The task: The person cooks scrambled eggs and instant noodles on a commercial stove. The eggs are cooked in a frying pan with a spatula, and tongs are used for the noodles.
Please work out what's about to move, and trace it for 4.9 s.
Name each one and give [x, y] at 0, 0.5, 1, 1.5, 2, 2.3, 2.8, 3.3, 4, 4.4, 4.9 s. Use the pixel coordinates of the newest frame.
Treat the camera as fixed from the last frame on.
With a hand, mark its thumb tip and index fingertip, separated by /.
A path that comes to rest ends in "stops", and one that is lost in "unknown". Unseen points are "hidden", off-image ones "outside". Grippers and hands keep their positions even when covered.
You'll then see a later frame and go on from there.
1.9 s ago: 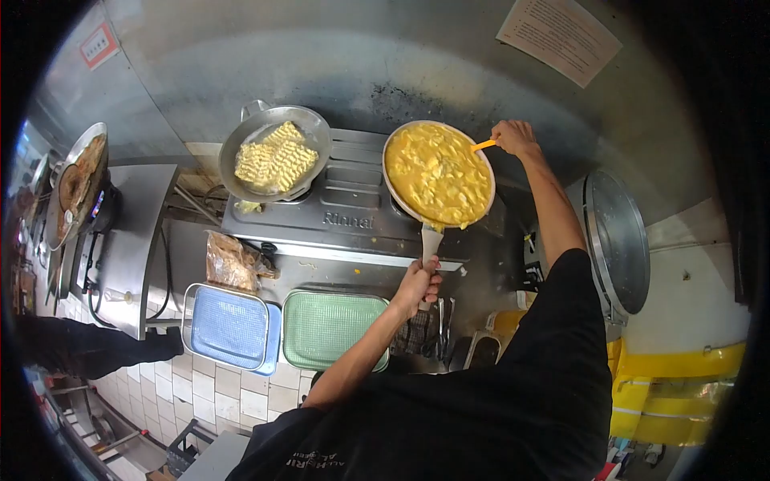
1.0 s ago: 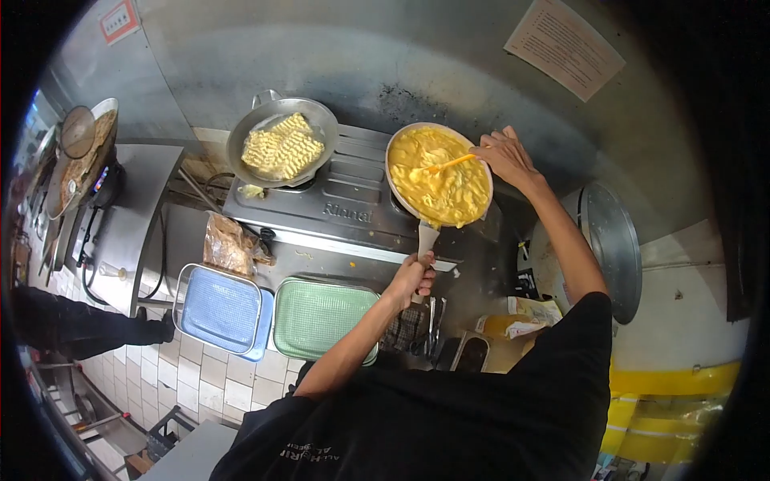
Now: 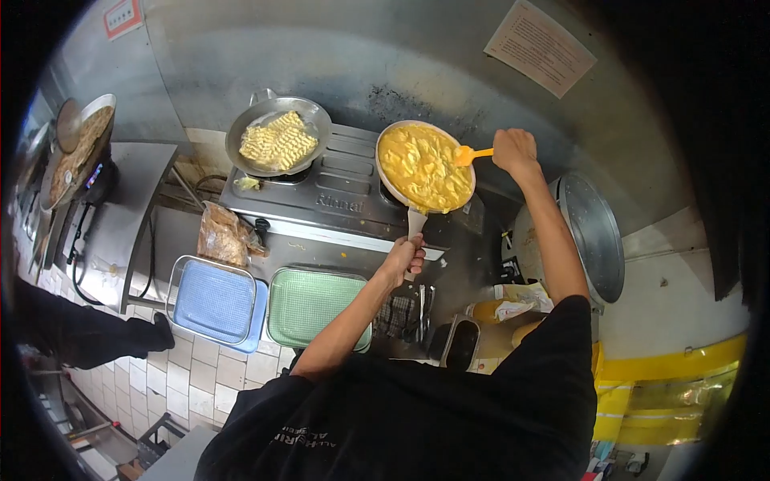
orange spatula: [476, 154] [463, 139] [411, 127] [444, 121] [420, 133] [434, 142] [434, 172] [428, 153] [446, 188] [443, 159] [464, 178]
left hand: [422, 236]/[421, 245] [421, 235]/[421, 245] [422, 233]/[422, 245] [422, 234]/[422, 245] [422, 235]/[422, 246] [421, 234]/[421, 245] [423, 235]/[424, 249] [426, 253]/[430, 252] [420, 234]/[420, 244] stops
right hand: [500, 148]/[500, 145] [480, 132]/[481, 134] [437, 120]/[431, 117] [471, 113]/[468, 110] [434, 123]/[431, 123] [454, 127]/[449, 125] [458, 159]/[460, 154] [448, 159]/[448, 156] [470, 177]/[467, 171] [459, 156]/[458, 154] [498, 168]/[499, 165]

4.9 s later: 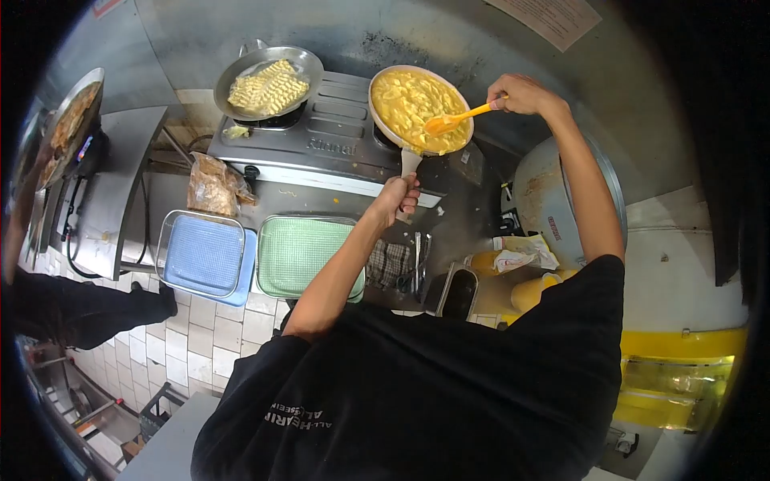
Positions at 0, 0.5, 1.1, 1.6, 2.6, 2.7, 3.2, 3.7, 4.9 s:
orange spatula: [461, 117] [469, 131] [468, 122] [441, 118] [418, 103] [427, 93] [443, 103] [435, 113] [450, 103]
right hand: [497, 107]/[497, 105] [503, 122]/[503, 121] [500, 111]/[501, 110] [454, 121]/[453, 118] [432, 103]/[435, 104] [446, 90]/[448, 92] [471, 99]/[472, 98] [448, 118]/[454, 115] [470, 97]/[474, 95]

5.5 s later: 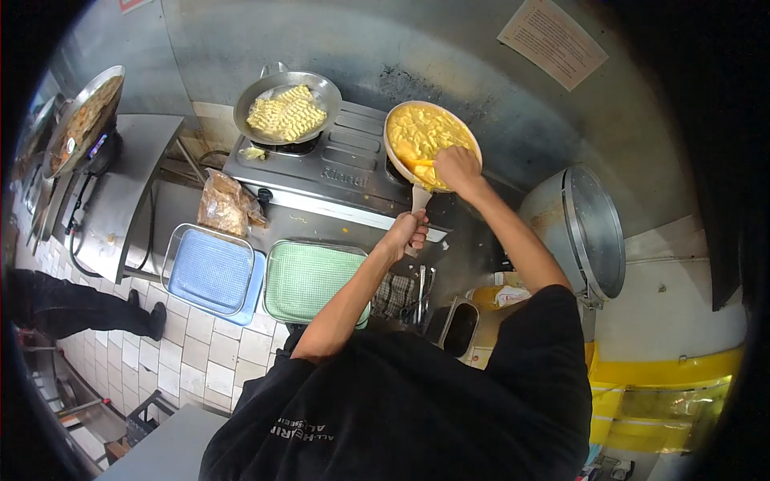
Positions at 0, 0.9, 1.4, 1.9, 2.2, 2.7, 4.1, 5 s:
orange spatula: [423, 162] [408, 121] [457, 145] [468, 178] [480, 158] [472, 124] [448, 145] [441, 138]
right hand: [444, 160]/[447, 161] [424, 120]/[426, 124] [481, 137]/[484, 136] [490, 166]/[488, 162] [499, 151]/[497, 147] [485, 125]/[482, 120] [472, 145]/[472, 146] [454, 130]/[455, 132]

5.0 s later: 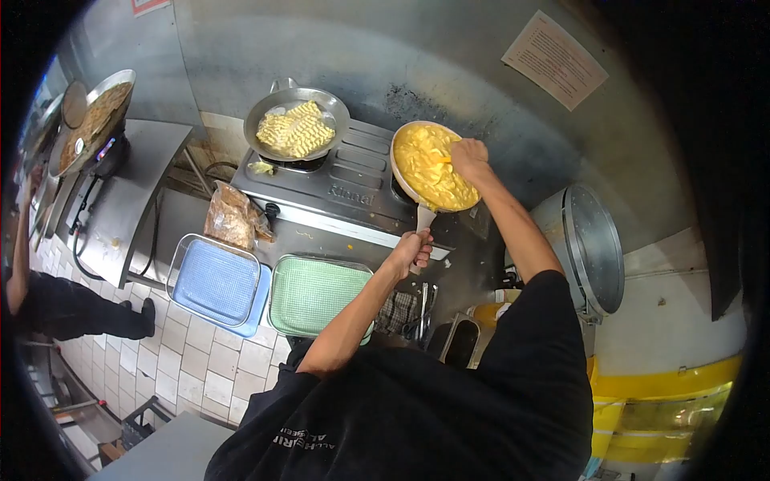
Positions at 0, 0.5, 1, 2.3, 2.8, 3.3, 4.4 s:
orange spatula: [446, 159] [459, 180] [465, 173] [440, 220] [433, 220] [423, 220] [428, 216]
left hand: [428, 230]/[429, 240] [428, 230]/[428, 240] [429, 230]/[429, 240] [362, 295]/[369, 303] unknown
right hand: [459, 151]/[460, 153] [477, 177]/[480, 179] [482, 171]/[484, 175] [423, 242]/[431, 230] unknown

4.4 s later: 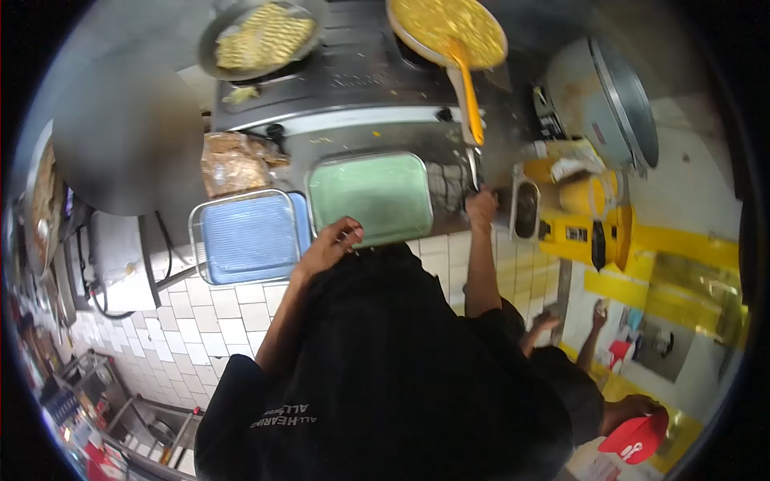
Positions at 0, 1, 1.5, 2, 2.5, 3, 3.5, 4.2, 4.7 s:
metal tongs: [474, 172] [222, 40] [239, 44] [248, 40] [279, 5] [273, 28] [268, 7] [290, 12] [243, 24]
left hand: [360, 233]/[360, 231] [326, 236]/[327, 233] [306, 228]/[309, 227] [306, 228]/[308, 228] [301, 230]/[304, 231] [301, 230]/[303, 231] [299, 230]/[301, 231] stops
right hand: [475, 195]/[480, 193] [243, 31]/[247, 25] [256, 21]/[258, 21] [263, 26]/[260, 22] [295, 1]/outside [292, 9]/[287, 4] outside outside [268, 12]/[259, 8]

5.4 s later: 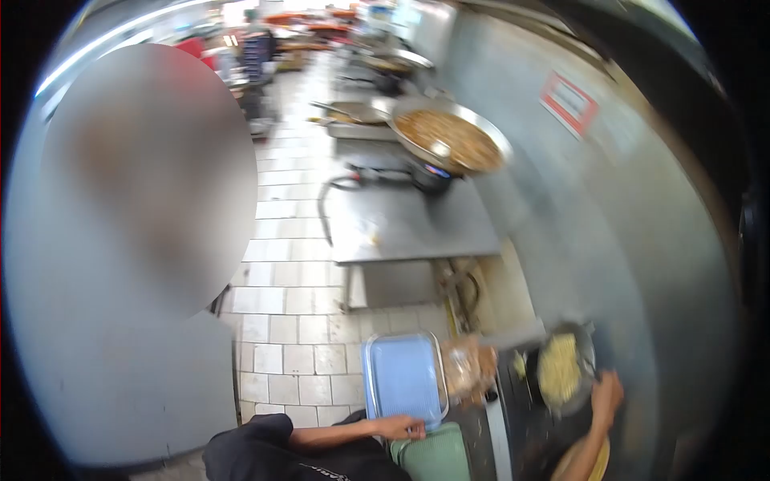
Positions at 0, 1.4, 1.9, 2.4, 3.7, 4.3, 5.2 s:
metal tongs: [590, 369] [455, 472] [421, 461] hidden hidden hidden hidden
left hand: [422, 437]/[421, 435] [379, 472]/[370, 472] [233, 416]/[233, 425] [245, 297]/[244, 303] [223, 129]/[224, 132] [217, 78]/[217, 80] [214, 55]/[212, 53]
right hand: [595, 386]/[600, 376] [438, 477]/[448, 473] [302, 387]/[302, 382] [278, 289]/[280, 287] [287, 169]/[288, 173] [270, 95]/[270, 97] [253, 91]/[255, 95]

